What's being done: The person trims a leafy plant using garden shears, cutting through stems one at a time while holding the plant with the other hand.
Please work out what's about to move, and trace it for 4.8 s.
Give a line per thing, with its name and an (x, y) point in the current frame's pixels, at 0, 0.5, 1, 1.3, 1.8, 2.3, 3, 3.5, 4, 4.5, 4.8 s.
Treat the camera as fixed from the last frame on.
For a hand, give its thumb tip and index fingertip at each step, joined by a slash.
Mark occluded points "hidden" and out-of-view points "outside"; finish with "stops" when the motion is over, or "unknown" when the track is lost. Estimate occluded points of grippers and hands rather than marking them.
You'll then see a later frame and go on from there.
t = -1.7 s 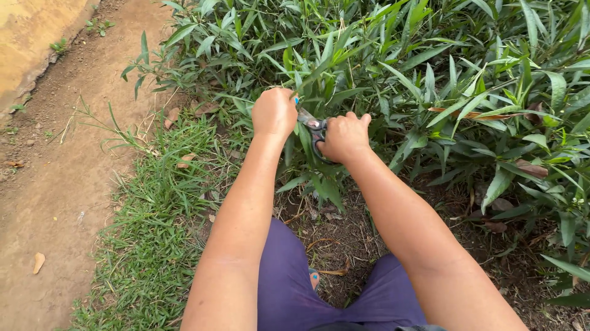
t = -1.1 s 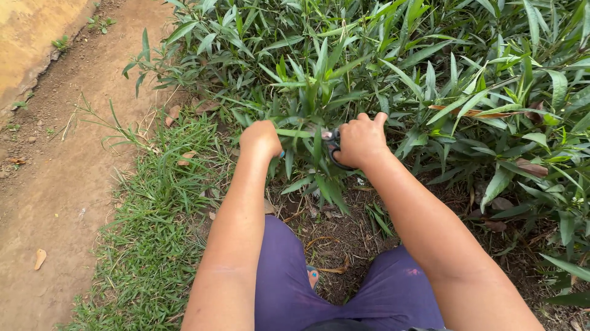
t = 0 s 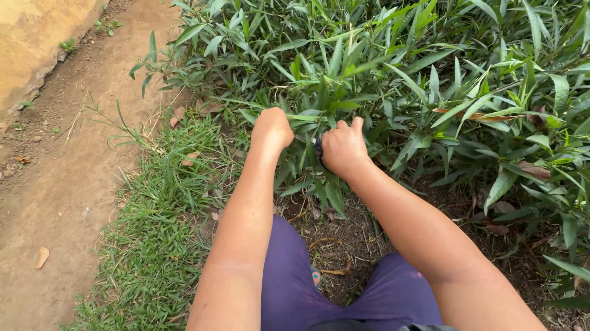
garden shears with black and grey handles: (320, 144) (354, 124) (348, 107) (342, 107) (370, 109) (410, 112) (399, 97) (396, 101) (386, 95) (383, 85) (371, 89)
left hand: (281, 135)/(279, 130) (322, 80)/(304, 57) (337, 74)/(335, 74) (332, 74)/(331, 75) (351, 60)/(345, 44) (415, 53)/(428, 45) (404, 65)/(422, 55) (367, 28)/(379, 18) (367, 46)/(386, 23) (365, 38)/(373, 37) (361, 36)/(365, 30)
right hand: (329, 151)/(334, 147) (355, 144)/(374, 133) (346, 126)/(366, 116) (344, 124)/(358, 120) (367, 127)/(385, 124) (399, 127)/(422, 131) (388, 107)/(414, 110) (388, 113)/(409, 116) (379, 111)/(401, 110) (382, 99)/(394, 100) (365, 104)/(388, 101)

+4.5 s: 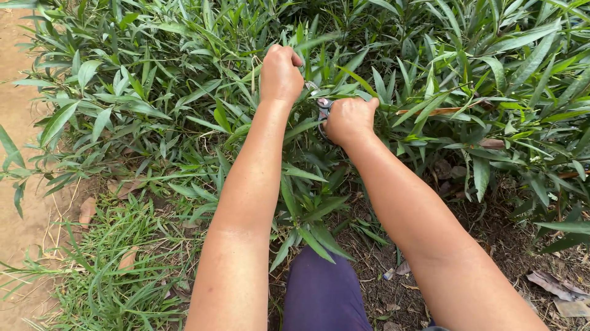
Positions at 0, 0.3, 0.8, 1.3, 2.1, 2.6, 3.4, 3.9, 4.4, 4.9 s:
garden shears with black and grey handles: (324, 109) (315, 117) (302, 118) (320, 135) (429, 200) (424, 170) (430, 161) (409, 146) (424, 160) (411, 146)
left hand: (288, 68)/(296, 65) (285, 69)/(286, 61) (299, 85)/(301, 82) (305, 76)/(301, 53) (403, 157)/(408, 139) (409, 140)/(404, 138) (408, 113)/(405, 84) (409, 114)/(410, 107) (389, 100)/(382, 95) (393, 104)/(386, 98)
right hand: (330, 124)/(341, 121) (316, 135)/(336, 124) (301, 130)/(319, 119) (319, 148)/(337, 139) (427, 219)/(446, 214) (422, 185)/(444, 178) (422, 178)/(447, 172) (406, 158)/(426, 157) (413, 181)/(439, 174) (407, 160)/(428, 158)

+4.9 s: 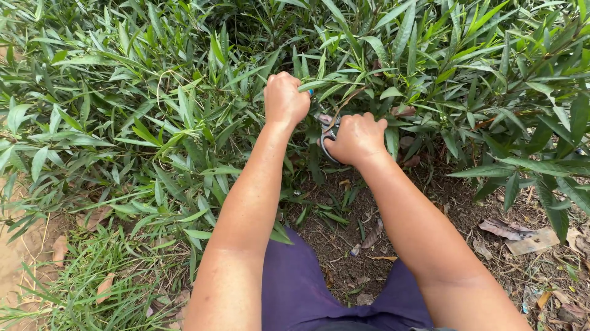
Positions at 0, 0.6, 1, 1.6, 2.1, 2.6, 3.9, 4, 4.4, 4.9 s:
garden shears with black and grey handles: (329, 128) (346, 145) (400, 146) (414, 131) (405, 134) (385, 126) (403, 142) (400, 138) (381, 132) (379, 106)
left hand: (306, 93)/(300, 88) (321, 97)/(313, 63) (372, 96)/(384, 54) (386, 95)/(399, 87) (376, 87)/(382, 78) (368, 96)/(382, 87) (352, 106)/(359, 99) (351, 107)/(356, 102) (348, 110)/(354, 104) (345, 64)/(345, 47)
right hand: (327, 142)/(348, 136) (340, 164)/(359, 154) (396, 164)/(418, 161) (401, 153)/(431, 149) (394, 156)/(420, 150) (384, 145)/(403, 137) (406, 165)/(428, 150) (401, 161)/(422, 147) (388, 149)/(399, 146) (380, 126)/(399, 115)

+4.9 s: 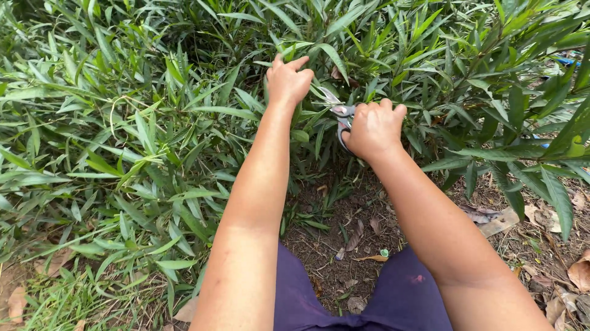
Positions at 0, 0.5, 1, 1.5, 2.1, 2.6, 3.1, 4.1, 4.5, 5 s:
garden shears with black and grey handles: (343, 113) (324, 100) (344, 97) (320, 79) (332, 98) (373, 114) (407, 121) (369, 95) (370, 75) (355, 69)
left hand: (306, 75)/(304, 59) (306, 86)/(305, 72) (298, 96)/(290, 79) (302, 121)/(299, 108) (303, 118)/(300, 103) (346, 114)/(329, 79) (365, 117)/(347, 82) (353, 86)/(337, 65) (313, 27)/(311, 34) (333, 25)/(328, 41)
right hand: (346, 133)/(362, 121) (328, 120)/(344, 109) (342, 118)/(366, 109) (325, 96)/(341, 86) (333, 103)/(353, 97) (374, 131)/(387, 128) (408, 136)/(425, 132) (369, 110)/(382, 108) (369, 95)/(386, 88) (355, 89)/(373, 81)

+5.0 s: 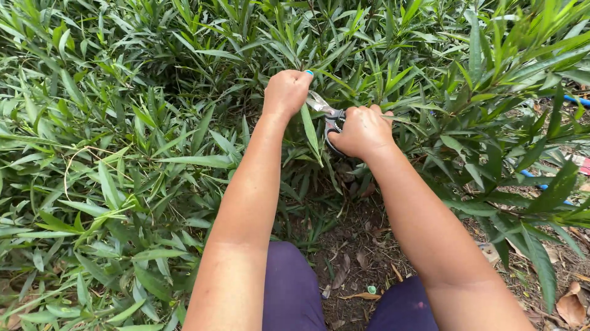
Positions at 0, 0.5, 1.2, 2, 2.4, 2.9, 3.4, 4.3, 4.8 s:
garden shears with black and grey handles: (332, 116) (314, 116) (313, 117) (344, 150) (388, 168) (390, 155) (387, 160) (463, 186) (441, 169)
left hand: (308, 73)/(303, 87) (301, 81)/(298, 92) (300, 82)/(299, 91) (328, 100)/(328, 93) (387, 126)/(395, 110) (378, 126)/(387, 118) (380, 125)/(388, 108) (430, 119)/(425, 109) (419, 116)/(413, 107)
right hand: (333, 136)/(351, 127) (313, 137)/(332, 125) (311, 139)/(330, 126) (343, 168)/(360, 162) (383, 185)/(402, 184) (383, 170)/(405, 169) (381, 176)/(399, 177) (446, 200)/(471, 205) (424, 180)/(445, 190)

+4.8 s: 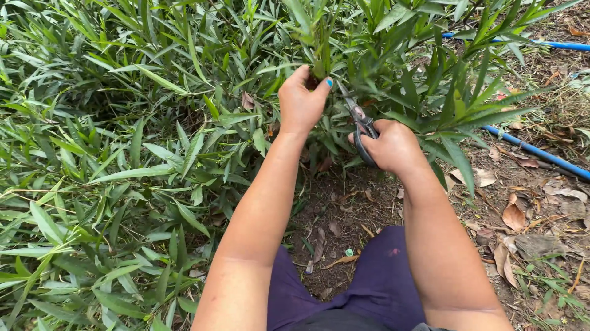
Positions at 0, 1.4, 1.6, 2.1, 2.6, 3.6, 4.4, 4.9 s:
garden shears with black and grey handles: (363, 123) (336, 122) (332, 127) (350, 130) (351, 133) (379, 137) (348, 126) (361, 150)
left hand: (328, 79)/(322, 72) (298, 48)/(286, 31) (303, 54)/(292, 35) (310, 100)/(313, 94) (306, 93)/(311, 87) (345, 110)/(339, 108) (322, 101)/(318, 102) (290, 85)/(287, 83)
right hand: (350, 137)/(373, 141) (336, 141)/(350, 133) (335, 145)/(347, 139) (343, 151)/(366, 142) (352, 152)/(373, 141) (368, 155)/(395, 149) (349, 145)/(365, 131) (355, 168)/(376, 156)

